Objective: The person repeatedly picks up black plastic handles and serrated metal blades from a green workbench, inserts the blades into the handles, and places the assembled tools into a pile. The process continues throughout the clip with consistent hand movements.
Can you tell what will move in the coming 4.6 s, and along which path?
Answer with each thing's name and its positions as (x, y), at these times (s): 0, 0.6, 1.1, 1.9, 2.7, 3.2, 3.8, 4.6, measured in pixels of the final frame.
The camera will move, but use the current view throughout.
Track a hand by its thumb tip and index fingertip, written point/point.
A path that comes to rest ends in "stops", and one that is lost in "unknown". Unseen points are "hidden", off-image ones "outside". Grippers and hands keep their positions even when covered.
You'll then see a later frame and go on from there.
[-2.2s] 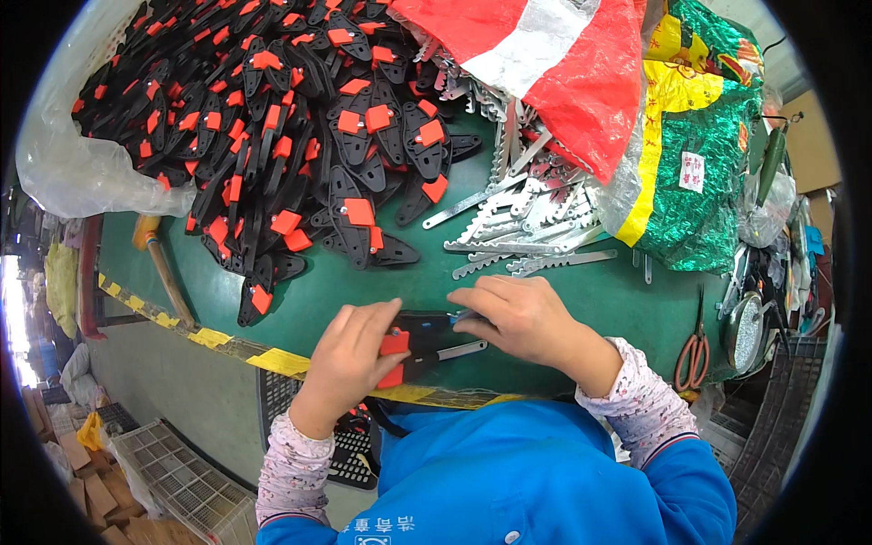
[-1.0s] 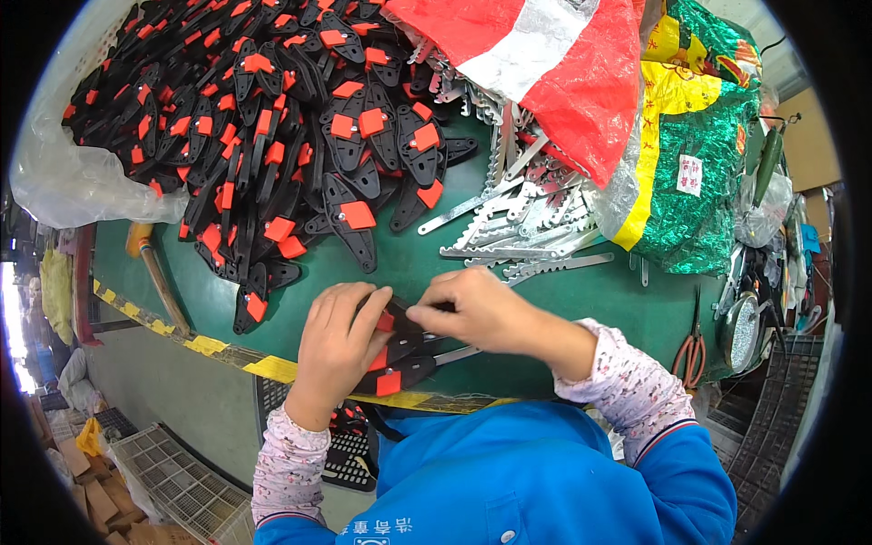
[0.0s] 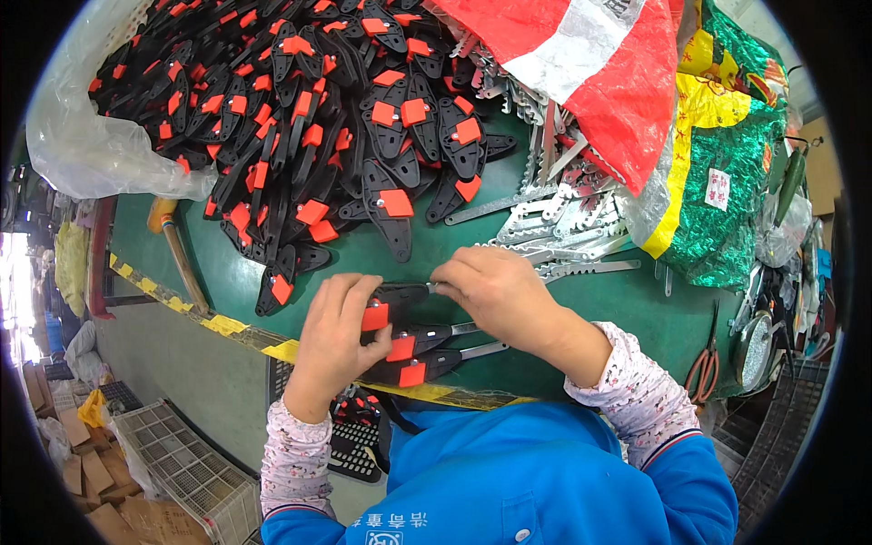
black handle with fitted metal blade: (422, 368) (422, 368) (422, 368) (422, 368) (422, 368) (422, 368) (363, 379) hidden
black handle with red button: (406, 342) (406, 342) (406, 342) (406, 342) (406, 342) (406, 342) (360, 372) hidden
black handle with red button: (381, 304) (384, 310) (395, 323) (399, 312) (399, 312) (377, 342) (359, 367) hidden
black handle with red button: (388, 208) (388, 208) (388, 208) (378, 288) (392, 290) (422, 309) (356, 364) hidden
black handle with red button: (278, 282) (278, 282) (278, 282) (278, 282) (278, 282) (278, 282) (278, 282) (331, 306)
serrated metal blade: (463, 328) (463, 328) (463, 328) (463, 328) (463, 328) (427, 345) (388, 361) hidden
serrated metal blade: (439, 287) (447, 294) (448, 316) (458, 303) (458, 303) (420, 330) (381, 356) hidden
serrated metal blade: (497, 206) (497, 206) (497, 206) (494, 206) (482, 250) (479, 292) (390, 368) hidden
serrated metal blade: hidden hidden hidden hidden hidden hidden (471, 259) (413, 277)
left hand: (378, 327)/(375, 277) (390, 334)/(383, 282) (414, 337)/(402, 290) (391, 316)/(375, 255) (395, 315)/(383, 260) (431, 329)/(426, 276) (374, 391)/(357, 356) (349, 325)/(328, 280)
right hand: (443, 294)/(440, 278) (455, 310)/(467, 294) (407, 279)/(432, 258) (489, 215)/(490, 206) (457, 260)/(440, 259) (460, 298)/(461, 290) (496, 265)/(499, 250) (449, 283)/(430, 265)

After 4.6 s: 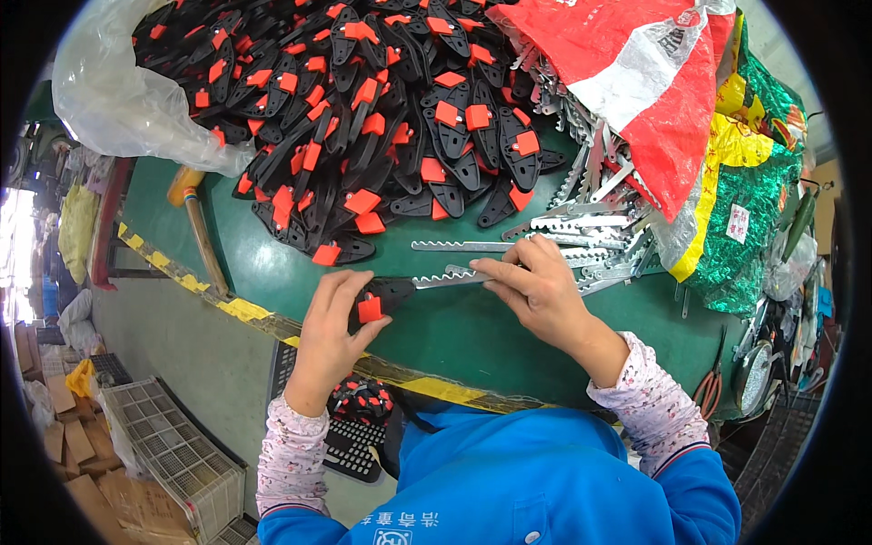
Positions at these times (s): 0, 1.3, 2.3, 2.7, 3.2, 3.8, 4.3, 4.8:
black handle with red button: (373, 300) (419, 364) stops
black handle with red button: (334, 251) (343, 250) (406, 330) (422, 332) (404, 341) stops
black handle with red button: (357, 204) (357, 204) (357, 204) (357, 204) (357, 204) (408, 280) (392, 294) (400, 298)
serrated metal blade: (461, 278) (485, 342) stops
serrated metal blade: (463, 247) (458, 254) (462, 306) (475, 318) (466, 318) stops
serrated metal blade: hidden hidden (485, 275) (485, 275) (487, 276) (465, 265) (477, 276) (472, 286)
left hand: (382, 321)/(370, 274) (362, 285)/(348, 248) (401, 348)/(403, 292) (424, 356)/(427, 300) (400, 307)/(389, 271) (415, 280)/(365, 235) (397, 320)/(388, 265) (391, 322)/(396, 271)
right hand: (491, 287)/(477, 268) (479, 256)/(479, 246) (480, 311)/(479, 293) (469, 335)/(469, 312) (501, 291)/(505, 285) (460, 299)/(465, 281) (480, 286)/(485, 275) (492, 294)/(501, 283)

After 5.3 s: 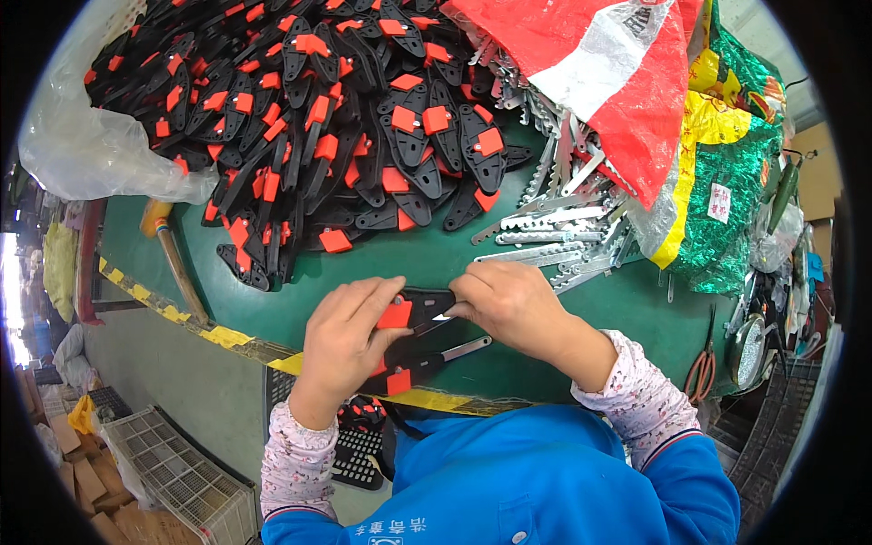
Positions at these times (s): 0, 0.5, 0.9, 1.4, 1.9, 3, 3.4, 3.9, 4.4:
black handle with red button: (405, 309) (391, 345) hidden hidden hidden hidden hidden hidden hidden
black handle with red button: (482, 147) (484, 146) (436, 293) (392, 291) (389, 303) (401, 309) (422, 306) (399, 319) hidden
black handle with red button: (474, 203) (474, 203) (474, 203) (474, 203) (474, 203) (474, 203) (474, 203) (457, 207) (459, 269)
serrated metal blade: hidden hidden hidden (492, 234) (519, 273) (457, 292) (456, 304) (455, 317) (457, 312)
left hand: (402, 335)/(400, 282) (400, 351)/(402, 302) (419, 317)/(430, 252) (396, 314)/(388, 256) (392, 326)/(386, 269) (398, 331)/(402, 275) (415, 331)/(419, 276) (410, 319)/(406, 263) (448, 304)/(451, 258)
right hand: (453, 318)/(464, 295) (498, 196)/(494, 164) (486, 284)/(486, 261) (509, 232)/(498, 224) (524, 300)/(506, 287) (466, 300)/(466, 284) (461, 316)/(472, 291) (472, 229)/(464, 209) (522, 236)/(519, 227)

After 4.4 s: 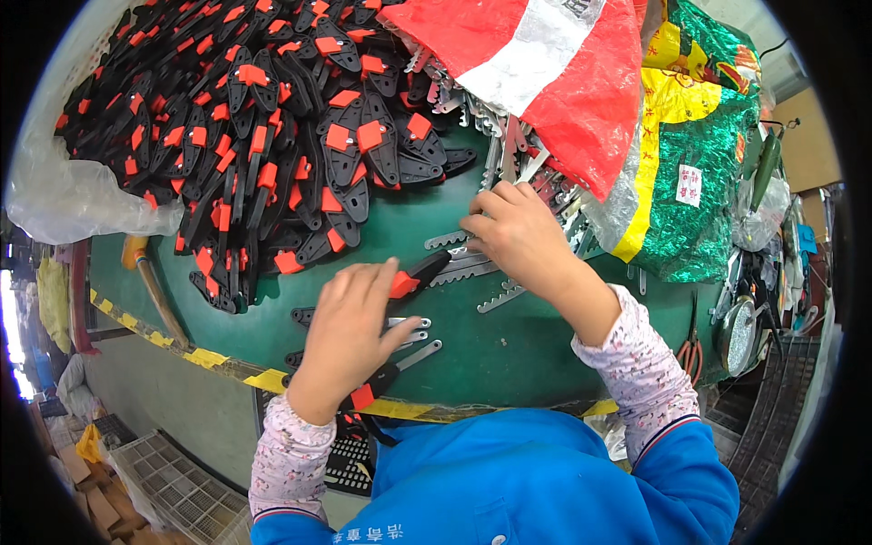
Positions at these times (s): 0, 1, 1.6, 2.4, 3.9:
black handle with red button: (406, 281) (366, 306) (360, 323) (390, 303) (364, 311)
serrated metal blade: (456, 237) (433, 280) (389, 312) hidden (414, 295)
left hand: (401, 315)/(398, 270) (367, 328)/(365, 268) (371, 338)/(355, 293) (377, 323)/(367, 270) (362, 333)/(355, 280)
right hand: (472, 241)/(468, 232) (442, 294)/(448, 274) (376, 336)/(371, 297) (415, 323)/(419, 306) (413, 309)/(428, 287)

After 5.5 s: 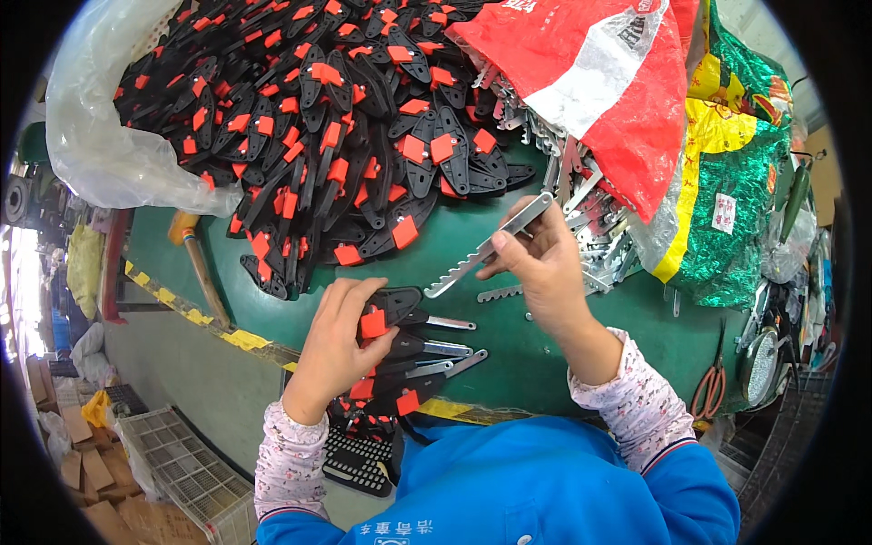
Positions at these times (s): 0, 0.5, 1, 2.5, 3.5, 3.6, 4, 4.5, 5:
black handle with red button: (379, 313) (385, 314) (396, 322) hidden hidden hidden hidden hidden hidden
black handle with red button: (399, 229) (399, 229) (399, 229) (434, 317) (398, 310) (400, 312) (413, 312) (433, 323) (430, 350)
serrated metal blade: (489, 247) (479, 283) (483, 305) hidden hidden hidden hidden hidden hidden
serrated metal blade: hidden hidden hidden hidden hidden hidden (490, 278) (489, 302) hidden
left hand: (387, 333)/(380, 281) (391, 338)/(383, 285) (399, 344)/(400, 293) (411, 327)/(419, 280) (413, 326)/(390, 282) (415, 329)/(393, 285) (433, 333)/(406, 283) (430, 342)/(429, 293) (446, 360)/(433, 325)
right hand: (494, 233)/(506, 211) (470, 280)/(480, 267) (462, 306)/(477, 305) (474, 312)/(463, 274) (514, 251)/(495, 232) (521, 250)/(501, 233) (516, 284)/(498, 264) (501, 307)/(499, 277) (455, 350)/(454, 332)

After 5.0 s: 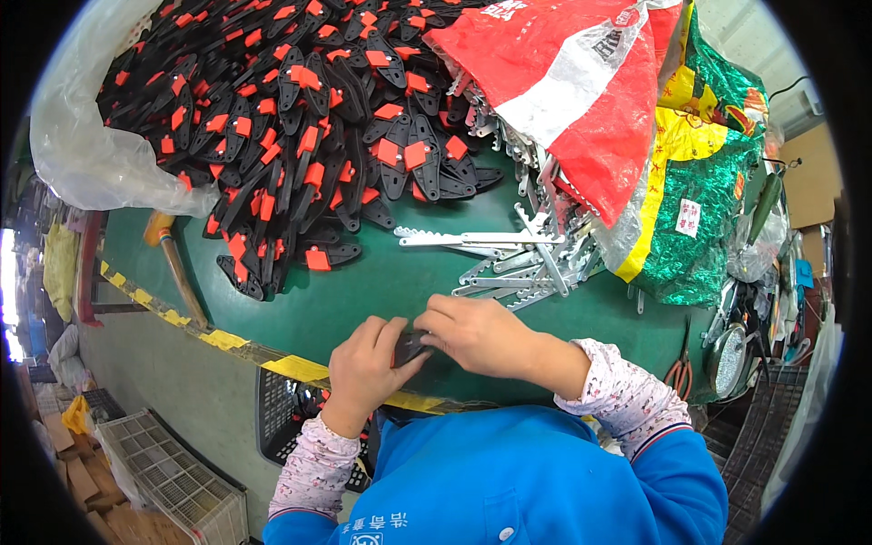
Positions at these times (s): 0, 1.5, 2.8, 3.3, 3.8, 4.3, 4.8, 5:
black handle with red button: (403, 347) (398, 376) stops
black handle with red button: (324, 256) (352, 325) (376, 355) stops
black handle with red button: hidden hidden hidden (301, 268) (343, 308) (364, 330) (358, 328) (375, 332)
serrated metal blade: hidden (435, 292) (430, 338) stops
serrated metal blade: hidden hidden (421, 272) (426, 297) (432, 293) (424, 313) (419, 307) (428, 314)
left hand: (418, 357)/(405, 323) (346, 331)/(338, 319) (381, 342)/(360, 312) (330, 305)/(297, 276) (347, 318)/(323, 303) (359, 334)/(344, 319) (369, 346)/(353, 300) (384, 355)/(371, 302)
right hand: (427, 347)/(425, 330) (454, 306)/(452, 285) (417, 288)/(431, 276) (430, 314)/(422, 299) (437, 303)/(435, 288) (426, 320)/(420, 304) (442, 314)/(434, 298) (433, 323)/(433, 305)

